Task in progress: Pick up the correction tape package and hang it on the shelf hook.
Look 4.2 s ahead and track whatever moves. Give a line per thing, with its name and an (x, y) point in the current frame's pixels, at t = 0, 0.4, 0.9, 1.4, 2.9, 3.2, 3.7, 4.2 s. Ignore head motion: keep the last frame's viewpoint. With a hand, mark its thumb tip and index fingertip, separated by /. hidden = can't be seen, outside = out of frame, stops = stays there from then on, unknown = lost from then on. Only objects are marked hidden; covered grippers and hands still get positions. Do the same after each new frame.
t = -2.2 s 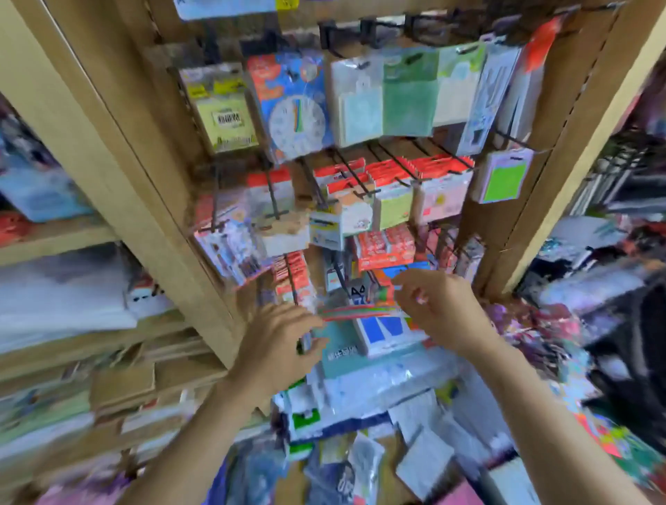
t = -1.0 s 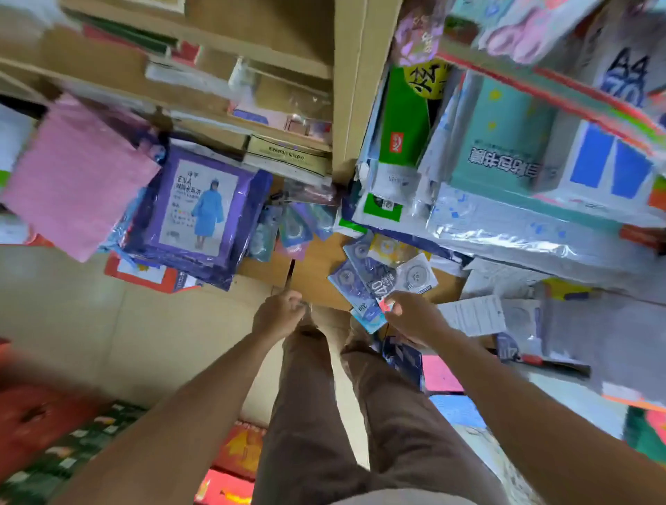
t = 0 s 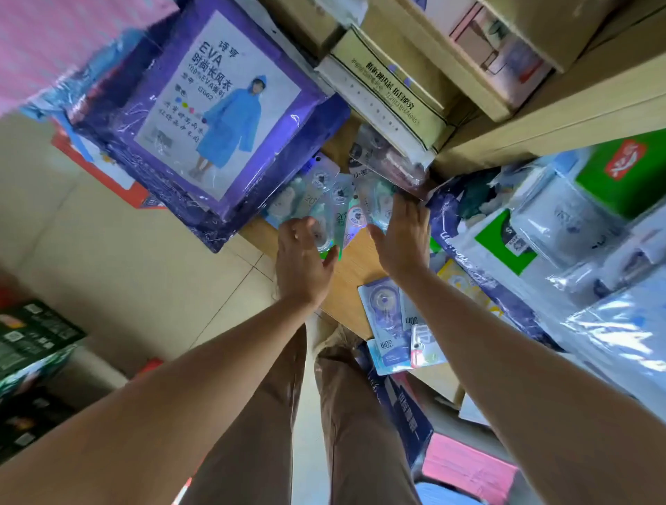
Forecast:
green correction tape package: (380, 203) (369, 217) (386, 248) (457, 312) hidden hidden hidden hidden
green correction tape package: (328, 213) (323, 220) (330, 241) (363, 296) hidden hidden hidden hidden
left hand: (335, 249)/(310, 227) (332, 250)/(303, 231) (327, 267)/(309, 249) (355, 363)/(335, 301) unknown
right hand: (371, 228)/(398, 199) (364, 255)/(386, 231) (372, 279)/(396, 259) (467, 351)/(501, 303) unknown

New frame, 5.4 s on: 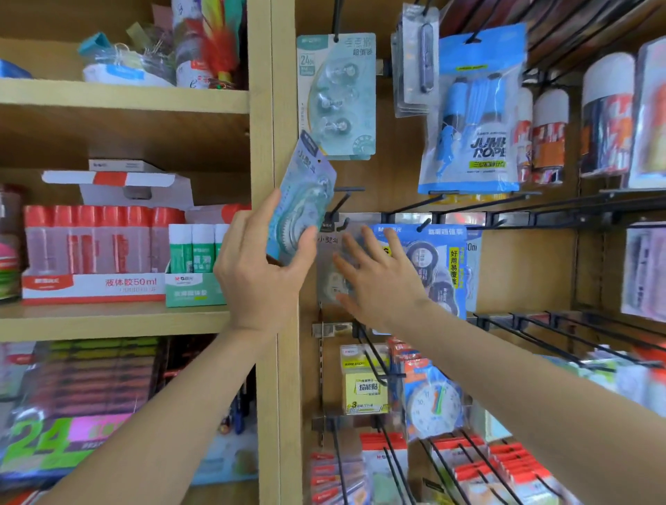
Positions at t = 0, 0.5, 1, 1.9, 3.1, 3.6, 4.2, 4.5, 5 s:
green correction tape package: (337, 269) (336, 267) (326, 280) (326, 280) (326, 280) (326, 280) hidden hidden hidden
green correction tape package: (302, 200) (301, 199) (302, 188) (375, 289) (360, 267) (350, 275) (338, 257) (334, 265) (350, 285)
left hand: (303, 220)/(271, 195) (302, 218)/(270, 193) (286, 216)/(254, 185) (298, 260)/(266, 200) (301, 267)/(271, 206) (299, 267)/(269, 206) (300, 267)/(271, 206) (300, 267)/(270, 206) (313, 352)/(313, 323)
right hand: (339, 296)/(340, 253) (336, 283)/(338, 259) (313, 215)/(307, 218) (401, 282)/(400, 283) (385, 266)/(388, 267) (381, 272)/(387, 257) (326, 294)/(327, 252) (332, 293)/(331, 261) (404, 362)/(391, 335)

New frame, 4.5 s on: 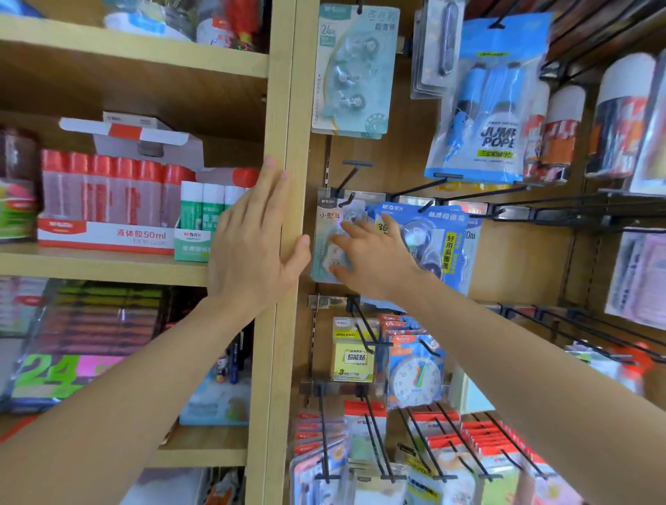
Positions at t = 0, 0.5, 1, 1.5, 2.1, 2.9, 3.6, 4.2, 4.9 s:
green correction tape package: (336, 237) (332, 252) stops
left hand: (304, 234)/(280, 172) (310, 311)/(312, 285) outside outside outside outside outside outside outside
right hand: (331, 264)/(333, 234) (392, 326)/(383, 303) outside outside outside outside outside outside outside

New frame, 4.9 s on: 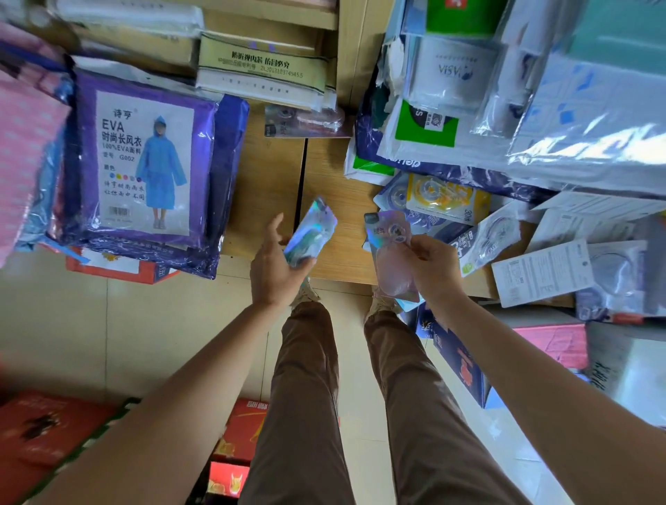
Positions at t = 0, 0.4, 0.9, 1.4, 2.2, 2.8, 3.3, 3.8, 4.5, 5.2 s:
pink correction tape package: (392, 255) (499, 272) hidden hidden hidden hidden hidden hidden hidden hidden
green correction tape package: (310, 233) (355, 242) hidden hidden hidden hidden hidden hidden hidden hidden
left hand: (314, 257)/(285, 224) (350, 282)/(329, 246) unknown
right hand: (398, 244)/(402, 259) (494, 251)/(499, 271) unknown

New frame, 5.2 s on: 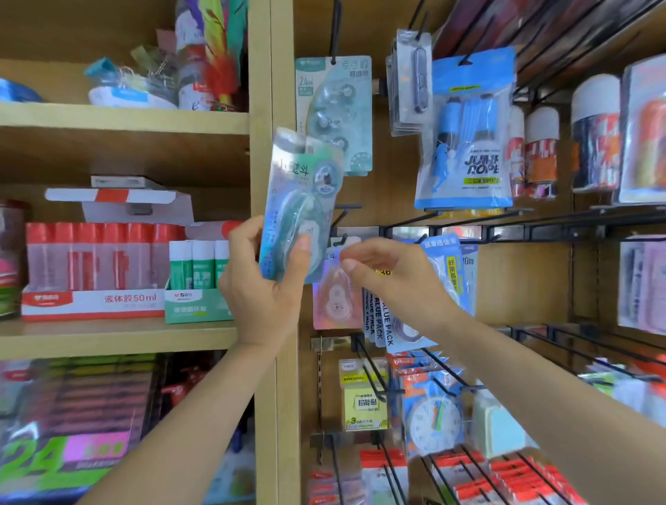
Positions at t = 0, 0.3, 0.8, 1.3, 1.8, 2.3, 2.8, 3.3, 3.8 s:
green correction tape package: (300, 206) (335, 223) (383, 284) (361, 284) (358, 289) (335, 289) (333, 281) (349, 302) hidden
left hand: (301, 233)/(270, 219) (306, 242)/(295, 225) (296, 263)/(284, 213) (294, 263)/(284, 219) (295, 262)/(285, 219) (294, 264)/(287, 222) (295, 264)/(288, 224) (327, 361)/(327, 335) outside
right hand: (346, 265)/(343, 258) (351, 228)/(346, 215) (393, 260)/(389, 268) (372, 263)/(370, 275) (366, 263)/(368, 278) (334, 313)/(337, 271) (327, 307)/(328, 268) (429, 380)/(418, 370) outside

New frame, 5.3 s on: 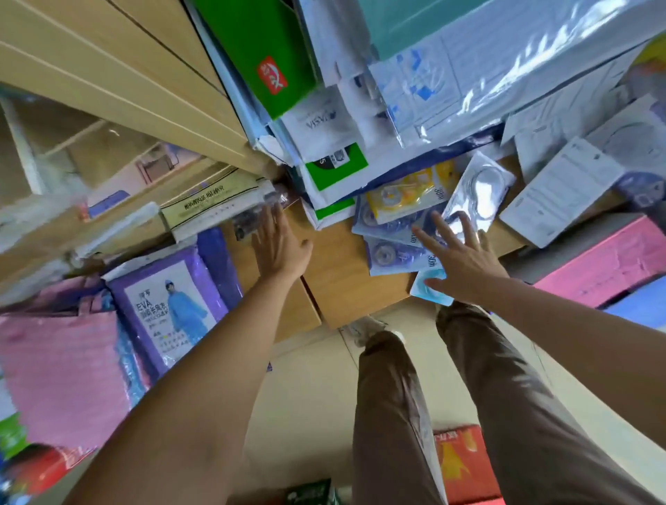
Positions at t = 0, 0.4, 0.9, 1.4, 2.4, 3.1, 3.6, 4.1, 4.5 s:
pink correction tape package: (257, 217) (285, 249) (312, 281) (365, 281) (527, 274) (525, 252) (663, 228) hidden hidden
yellow correction tape package: (408, 195) (408, 195) (408, 195) (408, 195) (422, 188) (436, 216) (569, 210) hidden hidden
left hand: (308, 241)/(272, 202) (314, 285)/(292, 244) (332, 295)/(299, 291) (383, 303)/(355, 287) (404, 220)/(397, 177) (448, 258)/(415, 239) outside/(516, 228) unknown
right hand: (422, 281)/(418, 223) (423, 274)/(416, 221) (434, 264)/(430, 216) (448, 264)/(451, 244) (535, 277)/(530, 271) (544, 251)/(540, 260) outside/(631, 236) unknown

